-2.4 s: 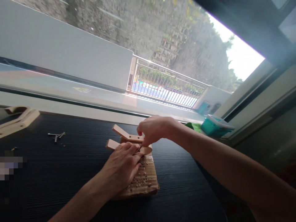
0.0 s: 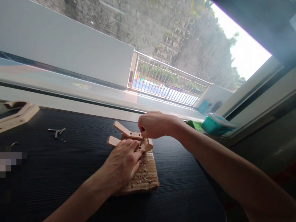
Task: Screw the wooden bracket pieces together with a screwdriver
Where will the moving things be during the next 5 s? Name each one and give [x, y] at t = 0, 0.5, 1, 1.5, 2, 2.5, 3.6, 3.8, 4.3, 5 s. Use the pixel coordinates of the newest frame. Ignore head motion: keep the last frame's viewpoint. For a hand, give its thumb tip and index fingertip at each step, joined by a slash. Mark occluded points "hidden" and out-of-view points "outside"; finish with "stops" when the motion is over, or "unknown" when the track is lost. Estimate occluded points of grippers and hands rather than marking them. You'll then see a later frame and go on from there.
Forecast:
right hand: [146, 134]/[144, 135] [151, 135]/[146, 138] [147, 137]/[146, 137] [149, 136]/[145, 138] [151, 138]/[145, 138] [148, 134]/[144, 136] [148, 137]/[147, 136] stops

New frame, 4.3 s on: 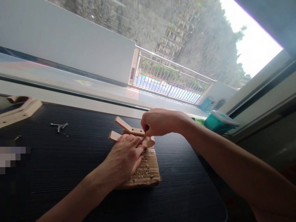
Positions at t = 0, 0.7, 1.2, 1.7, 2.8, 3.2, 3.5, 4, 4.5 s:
black-handled screwdriver: [146, 133] [146, 133] [147, 135] [148, 139] [151, 138] [148, 132] [147, 133] [146, 136] [147, 137]
left hand: [143, 155]/[148, 148] [142, 154]/[148, 148] [143, 155]/[148, 149] [147, 151]/[147, 150] [144, 149]/[149, 147] [142, 152]/[147, 146] [141, 153]/[146, 146] [144, 153]/[149, 147] [143, 152]/[144, 153]
right hand: [150, 133]/[149, 134] [152, 132]/[147, 135] [152, 134]/[149, 136] [156, 135]/[150, 136] [155, 137]/[152, 135] [154, 132]/[150, 134] [153, 132]/[150, 134] [153, 133]/[148, 134] [153, 136]/[149, 135]

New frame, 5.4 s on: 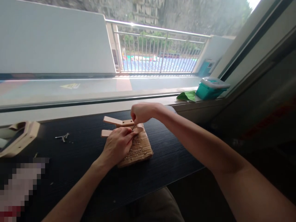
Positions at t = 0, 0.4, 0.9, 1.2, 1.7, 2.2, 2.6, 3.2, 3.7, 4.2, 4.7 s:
black-handled screwdriver: [134, 126] [133, 124] [131, 123] [129, 127] [127, 126] [131, 127] [133, 128] [127, 129] [131, 126] [128, 129] [128, 127]
right hand: [139, 123]/[135, 123] [135, 123]/[134, 126] [134, 124]/[133, 126] [132, 124]/[132, 125] [132, 125]/[132, 126] [132, 130]/[133, 131] [132, 133]/[135, 132] [131, 129]/[131, 129] [132, 127]/[130, 124] [127, 126]/[127, 125] [130, 125]/[127, 126]

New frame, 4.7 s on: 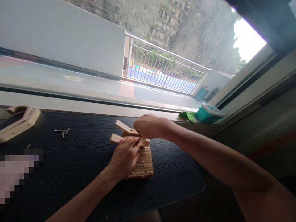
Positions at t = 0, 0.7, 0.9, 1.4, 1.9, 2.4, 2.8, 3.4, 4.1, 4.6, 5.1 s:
black-handled screwdriver: [140, 136] [141, 136] [141, 137] [143, 137] [141, 136] [140, 138] [141, 138] [140, 137] [141, 137] [153, 130] [152, 137]
left hand: [140, 149]/[144, 143] [140, 149]/[144, 144] [140, 148]/[144, 143] [139, 149]/[143, 144] [139, 149]/[143, 145] [140, 149]/[143, 145] [140, 149]/[143, 144] [140, 148]/[144, 144] [140, 149]/[144, 144] [135, 144]/[140, 139] [127, 152]/[125, 144]
right hand: [143, 135]/[139, 134] [145, 133]/[141, 134] [145, 134]/[140, 134] [147, 135]/[143, 135] [143, 132]/[145, 133] [144, 134]/[139, 133] [143, 135]/[143, 135] [143, 134]/[138, 133] [146, 134]/[139, 134] [153, 132]/[152, 134] [149, 146]/[146, 138]

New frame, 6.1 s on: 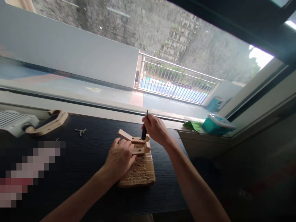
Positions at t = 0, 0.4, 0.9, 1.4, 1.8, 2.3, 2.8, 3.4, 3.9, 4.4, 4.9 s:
black-handled screwdriver: [145, 128] [140, 135] [141, 137] [138, 151] [141, 153] [157, 141] [148, 148] [143, 158] [146, 159] [146, 168] [153, 167]
cardboard block with two wooden brackets attached: [136, 160] [136, 162] [136, 164] [135, 168] [136, 167] [139, 165] [138, 161] [134, 164] [136, 170] [142, 161] [144, 160]
left hand: [133, 154]/[134, 152] [135, 152]/[134, 153] [136, 154]/[134, 157] [135, 155]/[135, 154] [137, 155]/[135, 155] [139, 143]/[137, 142] [125, 154]/[121, 146] [122, 147]/[129, 139] [133, 160]/[139, 149] [138, 164]/[138, 148] [144, 142]/[141, 134]
right hand: [143, 121]/[142, 126] [139, 127]/[139, 130] [139, 128]/[140, 132] [136, 138]/[138, 144] [137, 136]/[139, 140] [156, 132]/[154, 137] [150, 147]/[146, 147] [141, 158]/[137, 160] [142, 157]/[140, 161] [146, 169]/[139, 162] [153, 168]/[147, 160]

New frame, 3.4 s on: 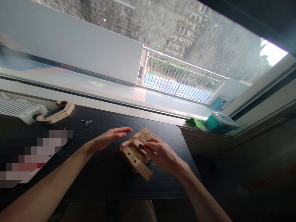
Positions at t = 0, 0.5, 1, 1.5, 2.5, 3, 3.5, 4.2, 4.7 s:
black-handled screwdriver: [147, 149] [149, 150] [149, 158] [156, 158] [158, 152] [159, 152] [181, 154] [176, 136] [160, 142]
cardboard block with two wooden brackets attached: [138, 153] [140, 159] [146, 152] [147, 152] [148, 151] [148, 151] [150, 152] [153, 151] [145, 154]
left hand: [127, 137]/[133, 131] [137, 151]/[143, 141] [141, 155]/[142, 141] [147, 135]/[145, 128] [147, 135]/[145, 129] [145, 153]/[145, 149] [140, 139]/[143, 134] [132, 150]/[130, 151] [128, 140]/[127, 139]
right hand: [145, 149]/[141, 151] [146, 148]/[143, 152] [149, 158]/[143, 153] [155, 159]/[150, 151] [157, 148]/[152, 144] [156, 146]/[149, 149] [176, 143]/[166, 146] [173, 138]/[167, 134] [158, 146]/[159, 148]

